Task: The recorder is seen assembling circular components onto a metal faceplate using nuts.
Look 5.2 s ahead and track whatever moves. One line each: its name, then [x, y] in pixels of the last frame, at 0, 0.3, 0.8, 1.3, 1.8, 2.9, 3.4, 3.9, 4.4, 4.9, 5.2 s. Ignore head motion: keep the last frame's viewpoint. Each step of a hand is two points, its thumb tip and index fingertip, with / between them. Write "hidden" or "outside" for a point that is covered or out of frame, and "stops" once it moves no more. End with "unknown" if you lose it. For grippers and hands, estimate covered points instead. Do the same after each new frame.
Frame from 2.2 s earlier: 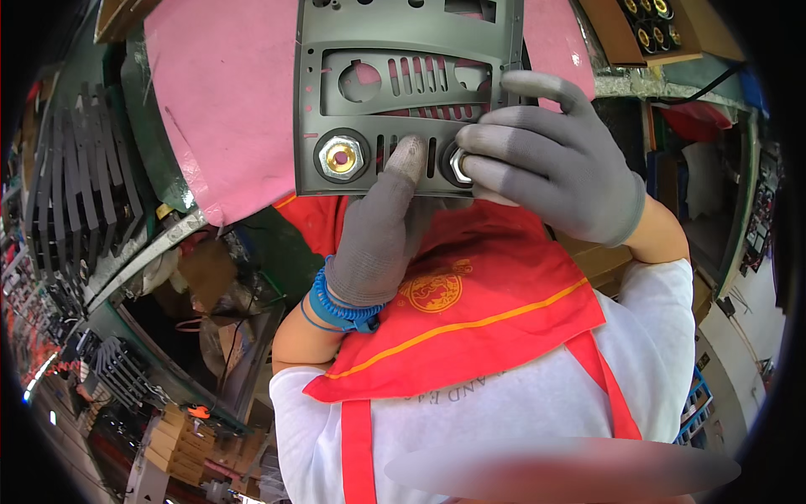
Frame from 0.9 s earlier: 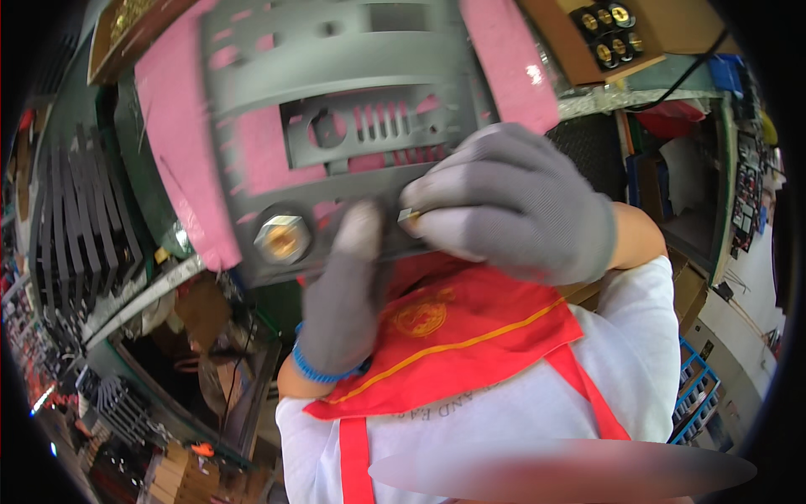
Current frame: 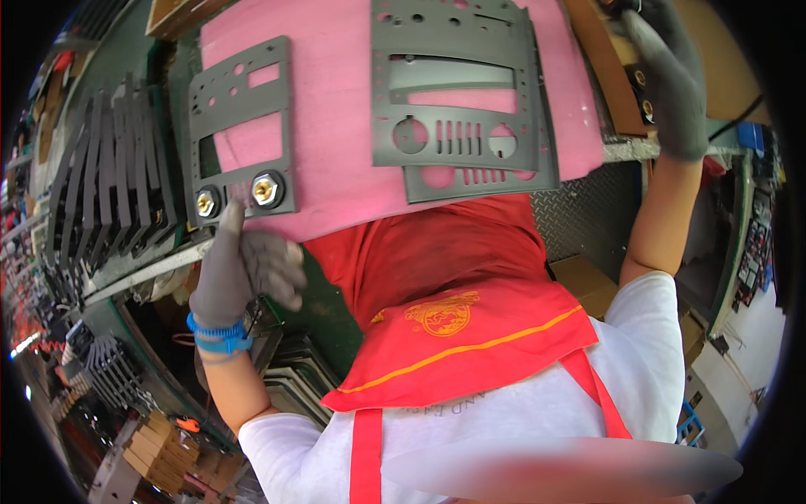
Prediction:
gray metal faceplate: [453, 78] [453, 78] [453, 78] [453, 78] [453, 78] [442, 82] [465, 133] [451, 147] [453, 138] stops
black and brass socket: [617, 5] [443, 160] [424, 203] [406, 212] [416, 242] [477, 222] [445, 208] [434, 218] [429, 204] stops
hex nut with black washer: hidden hidden [447, 199] [415, 215] [431, 245] [448, 93] [445, 140] [426, 158] [428, 203] stops
left hand: [237, 205]/[291, 249] [416, 252]/[400, 206] [448, 239]/[412, 220] [356, 242]/[403, 193] [370, 229]/[438, 219] [445, 219]/[478, 211] [391, 219]/[440, 205] [397, 233]/[435, 207] [361, 212]/[431, 181] [371, 216]/[426, 187] [377, 205]/[424, 183]
right hand: [628, 23]/outside [502, 161]/[424, 118] [467, 184]/[435, 172] [449, 202]/[425, 177] [446, 265]/[444, 256] [457, 119]/[463, 92] [460, 171]/[466, 145] [442, 187]/[443, 162] [456, 232]/[444, 204] [456, 235]/[434, 199] [463, 243]/[446, 206]

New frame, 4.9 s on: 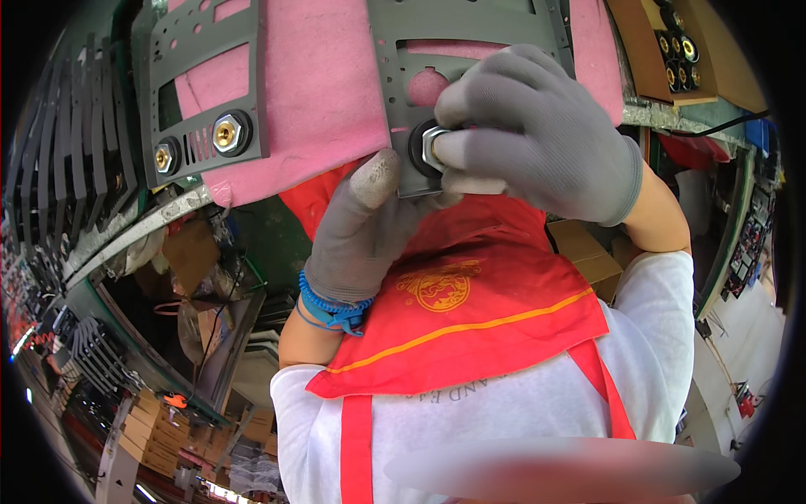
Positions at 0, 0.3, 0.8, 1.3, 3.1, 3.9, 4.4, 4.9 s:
gray metal faceplate: [469, 69] [470, 64] [474, 63] [470, 80] [471, 60] [465, 67] [446, 91] [461, 74]
black and brass socket: [435, 149] [437, 145] [444, 145] [436, 179] hidden [410, 151] [377, 169] [379, 133]
hex nut with black washer: [433, 149] [436, 144] [443, 144] [436, 179] hidden [410, 151] [377, 169] [379, 133]
black and brass socket: hidden hidden hidden hidden hidden [466, 231] [489, 176] [497, 168]
hex nut with black washer: hidden hidden hidden hidden hidden [504, 48] [471, 75] [500, 168]
left hand: [362, 158]/[430, 128] [370, 146]/[428, 123] [372, 149]/[432, 126] [395, 198]/[435, 172] [469, 195]/[452, 138] [435, 224]/[462, 201] [476, 209]/[490, 174] [460, 174]/[474, 119]
right hand: [466, 187]/[444, 140] [476, 197]/[459, 149] [468, 219]/[510, 164] outside [472, 284]/[464, 294] [522, 101]/[530, 77] [479, 112]/[489, 85] [529, 207]/[518, 175]

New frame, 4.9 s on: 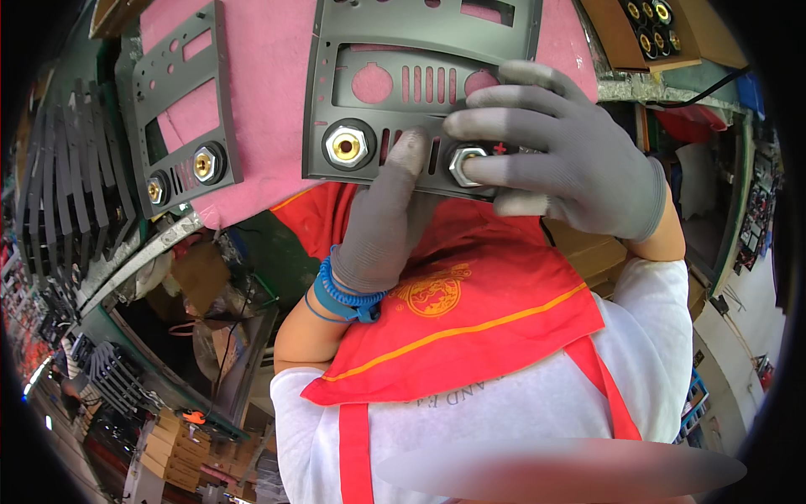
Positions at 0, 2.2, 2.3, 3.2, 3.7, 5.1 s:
gray metal faceplate: [419, 76] [430, 70] [430, 71] [426, 73] [398, 82] [158, 71]
black and brass socket: [346, 145] [363, 136] [363, 137] [357, 135] [314, 161] [136, 147]
hex nut with black washer: [346, 145] [363, 136] [363, 137] [357, 135] [314, 161] [136, 147]
black and brass socket: [469, 165] [483, 156] [484, 156] [489, 152] [461, 179] [181, 98]
hex nut with black washer: [467, 165] [478, 156] [478, 156] [481, 152] [458, 180] [181, 98]
left hand: [431, 175]/[439, 119] [456, 174]/[450, 138] [457, 174]/[448, 135] [453, 156]/[460, 133] [440, 197]/[434, 181] [391, 153]/[396, 125]
right hand: [504, 201]/[485, 169] [506, 181]/[491, 161] [507, 179]/[491, 156] [510, 229]/[533, 161] [488, 210]/[461, 181] outside

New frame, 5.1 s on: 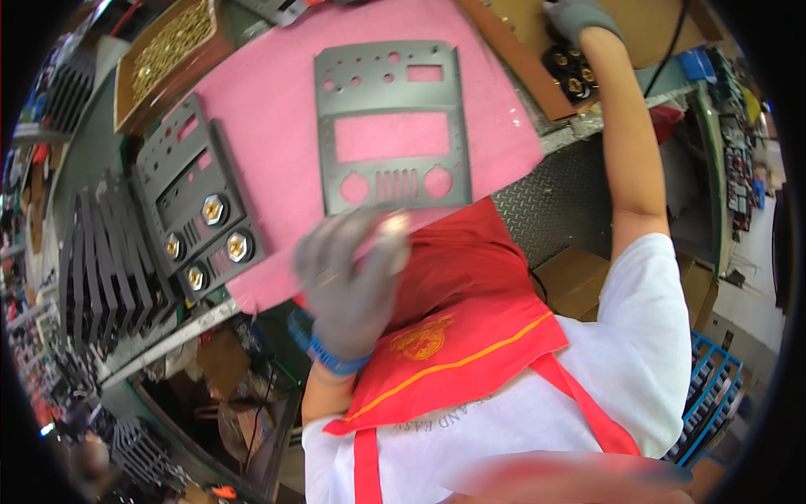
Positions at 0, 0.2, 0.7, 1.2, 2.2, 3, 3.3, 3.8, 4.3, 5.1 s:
gray metal faceplate: [392, 126] [389, 129] [384, 154] [384, 154] [384, 154] [384, 154] [381, 152] [410, 177] [412, 189] [409, 182]
black and brass socket: hidden hidden [398, 200] [358, 247] hidden [382, 260] [397, 258] [406, 247] [409, 256] [401, 252]
hex nut with black washer: hidden hidden hidden [374, 237] hidden [427, 244] [403, 190] [439, 224] [448, 228] [399, 254]
left hand: [384, 244]/[383, 223] [430, 215]/[431, 199] [375, 236]/[378, 204] [382, 278]/[340, 247] [351, 285]/[357, 255] [359, 290]/[373, 272] [380, 271]/[399, 260] [392, 272]/[413, 252] [393, 288]/[418, 248] [358, 268]/[403, 233]
right hand: outside [543, 7]/outside [413, 222]/[367, 167] [382, 253]/[356, 209] [399, 310]/[388, 314] [411, 273]/[405, 247] [410, 208]/[403, 193] [456, 239]/[442, 223] [463, 242]/[451, 227] [434, 263]/[406, 256]

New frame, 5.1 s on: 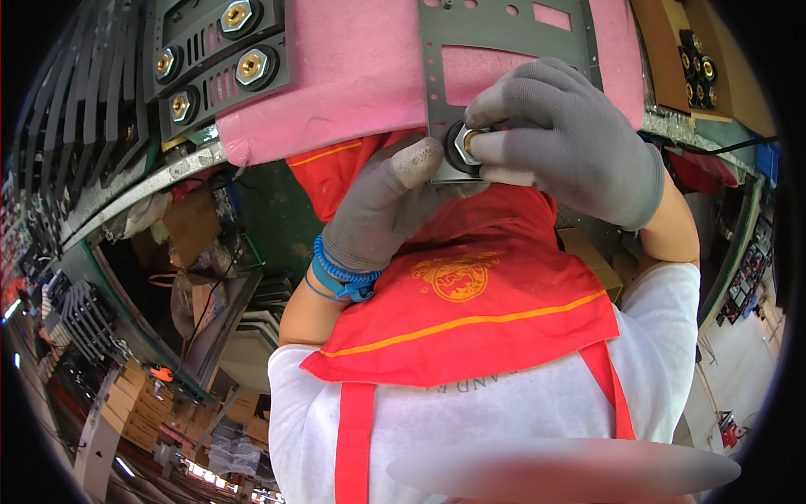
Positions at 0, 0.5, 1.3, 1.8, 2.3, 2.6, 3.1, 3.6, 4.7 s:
gray metal faceplate: [510, 73] [514, 68] [511, 68] [513, 59] [470, 39] [482, 34] [482, 34] [482, 34] [488, 40]
black and brass socket: [470, 145] [472, 136] [475, 138] [487, 171] [396, 94] [413, 87] [413, 87] [413, 87] [398, 88]
hex nut with black washer: [467, 145] [471, 137] [474, 137] [507, 167] [396, 94] [413, 87] [413, 87] [413, 87] [398, 88]
black and brass socket: hidden hidden hidden hidden [676, 40] [680, 17] [483, 64] [450, 115] [470, 175]
hex nut with black washer: hidden hidden hidden hidden hidden hidden [512, 58] [482, 118] [523, 39]
left hand: [418, 138]/[476, 126] [434, 134]/[496, 127] [418, 121]/[477, 116] [450, 174]/[457, 147] [362, 83]/[351, 111] [370, 84]/[336, 78] [499, 123]/[454, 64] [427, 137]/[460, 112] [437, 178]/[465, 171]
right hand: [508, 174]/[485, 149] [488, 181]/[482, 136] [525, 200]/[557, 158] [528, 171]/[503, 130] [670, 45]/[678, 49] unknown

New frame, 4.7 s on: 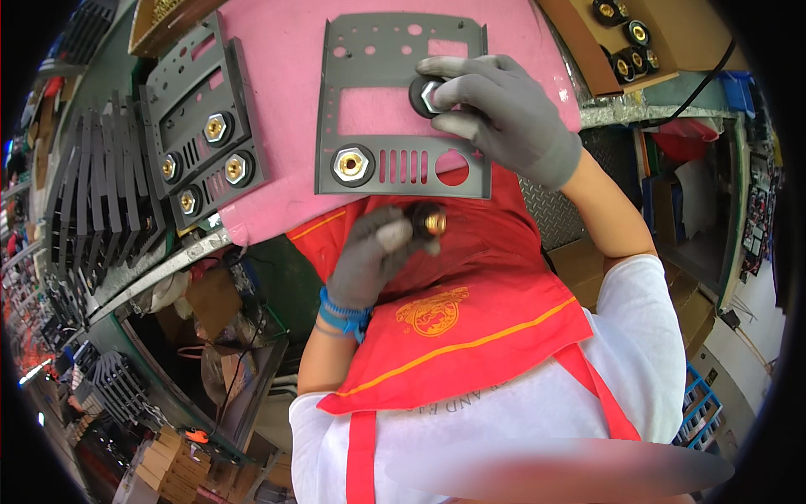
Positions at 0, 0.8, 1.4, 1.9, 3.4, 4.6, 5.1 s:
gray metal faceplate: [403, 107] [422, 137] [415, 128] [426, 113] [391, 102] [195, 101] [195, 101]
black and brass socket: [351, 165] [357, 174] [351, 157] [370, 151] [332, 161] [176, 169] [176, 169]
hex nut with black washer: [351, 165] [357, 174] [351, 157] [370, 151] [332, 161] [176, 169] [176, 169]
black and brass socket: [428, 222] [457, 212] [445, 197] [471, 179] [456, 176] [232, 136] [232, 136]
hex nut with black washer: [429, 96] [430, 145] [444, 196] [464, 180] [446, 178] [232, 136] [232, 136]
left hand: [398, 231]/[425, 219] [426, 234]/[442, 214] [401, 170]/[452, 168] [424, 166]/[457, 174] [420, 195]/[429, 167] [192, 217]/[194, 205] [181, 230]/[183, 218]
right hand: [437, 129]/[438, 106] [443, 172]/[445, 147] [478, 225]/[457, 193] [487, 198]/[472, 170] [457, 209]/[426, 169] outside unknown

